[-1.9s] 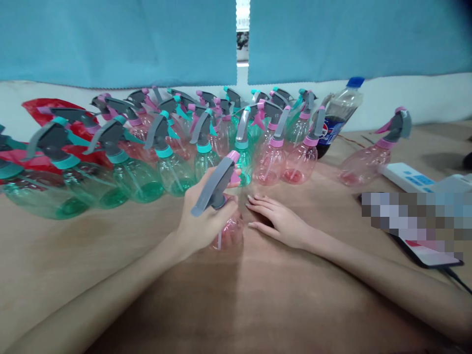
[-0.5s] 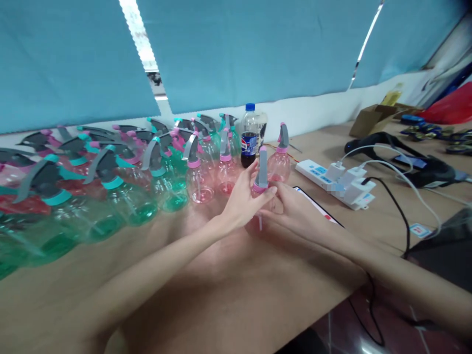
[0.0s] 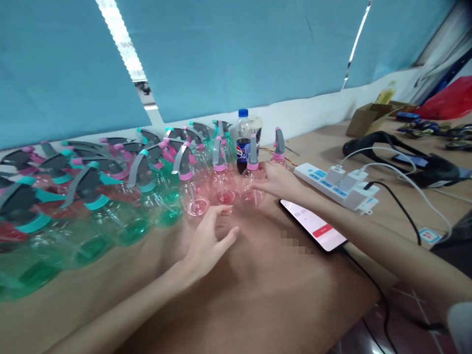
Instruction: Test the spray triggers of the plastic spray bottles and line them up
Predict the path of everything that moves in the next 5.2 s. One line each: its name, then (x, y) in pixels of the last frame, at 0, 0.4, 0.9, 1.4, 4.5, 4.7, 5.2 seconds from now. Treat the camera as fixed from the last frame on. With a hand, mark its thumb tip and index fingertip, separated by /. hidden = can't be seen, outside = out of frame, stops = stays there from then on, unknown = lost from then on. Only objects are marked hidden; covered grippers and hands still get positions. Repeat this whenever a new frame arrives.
pink spray bottle with grey trigger head: (277, 157) (277, 157) (277, 157) hidden (75, 312) (78, 310) (87, 305)
left hand: (234, 227)/(231, 211) (235, 224)/(237, 210) (248, 215)/(249, 206) (257, 210)/(259, 204) (85, 278)/(97, 257) (95, 275)/(100, 252) (103, 278)/(115, 256)
right hand: (250, 184)/(255, 171) (246, 177)/(250, 165) (281, 170)/(285, 170) unknown

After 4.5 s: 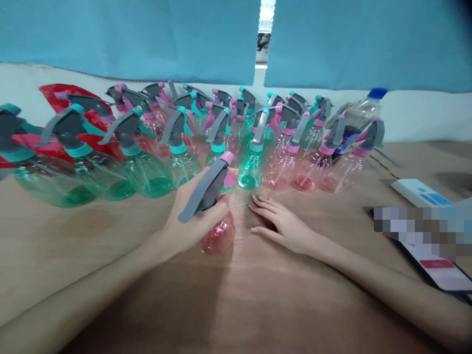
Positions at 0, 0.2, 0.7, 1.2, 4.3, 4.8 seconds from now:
left hand: (226, 195)/(232, 182) (229, 196)/(233, 180) (228, 201)/(240, 188) (227, 205)/(243, 183) (226, 201)/(235, 191) (225, 201)/(229, 185)

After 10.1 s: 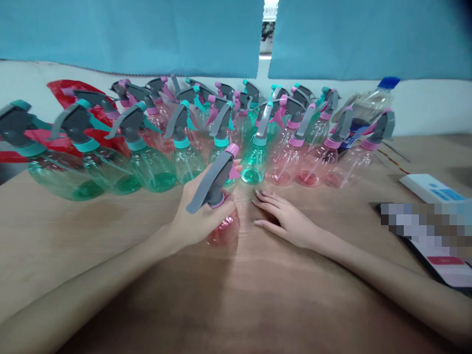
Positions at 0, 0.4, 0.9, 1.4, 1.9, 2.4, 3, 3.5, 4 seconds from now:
pink spray bottle with grey trigger head: (222, 208) (221, 208) (220, 209) (221, 209) (222, 210) (243, 221) (392, 215) outside (403, 152)
right hand: (257, 225)/(250, 203) (257, 225)/(250, 203) (257, 225)/(251, 203) (257, 225)/(252, 204) (257, 225)/(251, 206) (263, 250)/(257, 209) (328, 233)/(339, 204) (408, 178)/(426, 157) (369, 167)/(387, 148)

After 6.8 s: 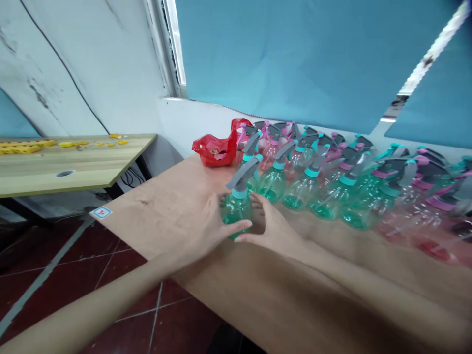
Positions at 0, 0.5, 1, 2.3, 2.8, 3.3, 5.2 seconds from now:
green spray bottle with grey trigger head: (237, 205) (335, 245) (377, 248) (375, 229) (372, 229) (369, 228) (376, 227)
right hand: (239, 239)/(251, 192) (329, 284)/(318, 226) (381, 288)/(362, 230) (382, 271)/(367, 236) (384, 267)/(368, 237) stops

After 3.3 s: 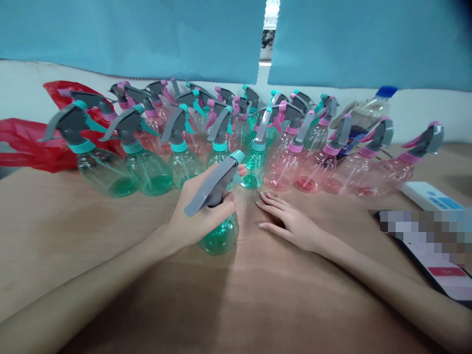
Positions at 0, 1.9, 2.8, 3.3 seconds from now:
left hand: (234, 195)/(242, 169) (230, 196)/(241, 181) (229, 196)/(239, 185) (231, 195)/(242, 174)

